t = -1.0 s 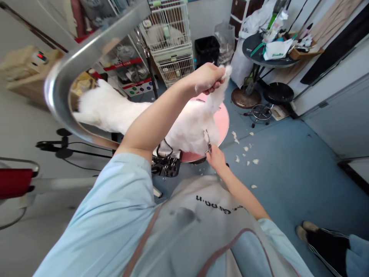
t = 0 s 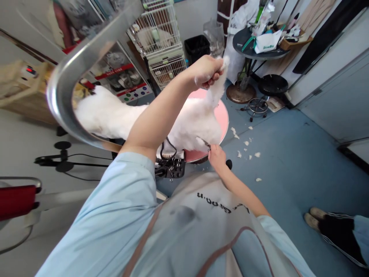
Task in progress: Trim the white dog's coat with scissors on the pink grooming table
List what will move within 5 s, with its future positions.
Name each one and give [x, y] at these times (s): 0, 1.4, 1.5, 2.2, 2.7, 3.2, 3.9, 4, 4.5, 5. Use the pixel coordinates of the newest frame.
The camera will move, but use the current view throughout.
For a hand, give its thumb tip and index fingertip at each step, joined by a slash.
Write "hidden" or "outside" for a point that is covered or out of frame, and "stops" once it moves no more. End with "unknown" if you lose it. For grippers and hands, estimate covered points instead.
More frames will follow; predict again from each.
metal grooming scissors: [206, 144] [205, 142] [205, 142] [201, 141] [204, 143] [211, 139] [212, 134] [212, 134] [238, 114] [210, 104]
left hand: [223, 66]/[220, 74] [224, 65]/[221, 73] [224, 65]/[221, 73] [226, 66]/[223, 75] [225, 68]/[222, 76] [224, 69]/[219, 76] [221, 69]/[219, 74] [221, 68]/[219, 73] [247, 137]/[244, 144] [247, 128]/[246, 133]
right hand: [209, 152]/[210, 150] [209, 150]/[210, 148] [207, 151]/[209, 148] [205, 151]/[206, 149] [205, 151]/[207, 148] [212, 147]/[212, 145] [213, 144]/[213, 141] [213, 144]/[213, 140] [242, 129]/[239, 127] [226, 103]/[222, 100]

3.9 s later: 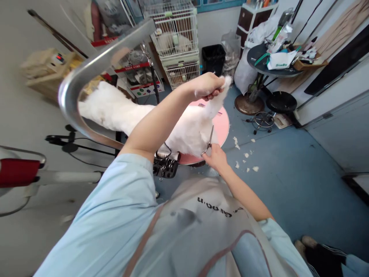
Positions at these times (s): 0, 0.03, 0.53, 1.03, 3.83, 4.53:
metal grooming scissors: [209, 142] [209, 142] [238, 127] [211, 114] [215, 129] [214, 125]
white fluffy dog: [152, 123] [152, 123] [159, 126] [159, 125] [155, 130] [156, 129]
left hand: [223, 85]/[219, 89] [223, 84]/[219, 89] [241, 152]/[238, 157] [244, 143]/[243, 147] [237, 149]/[237, 152] [236, 145]/[236, 145]
right hand: [209, 152]/[210, 149] [209, 152]/[210, 148] [239, 142]/[237, 139] [226, 115]/[223, 112] [227, 132]/[225, 132] [227, 128]/[224, 127]

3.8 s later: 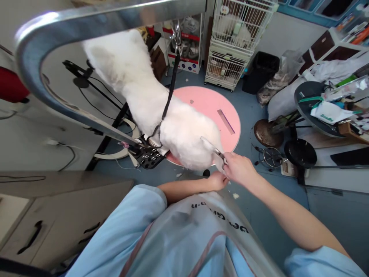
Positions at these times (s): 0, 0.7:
left hand: [227, 179]/[225, 182] [228, 175]/[229, 174]
right hand: [227, 164]/[224, 161] [229, 159]/[227, 154]

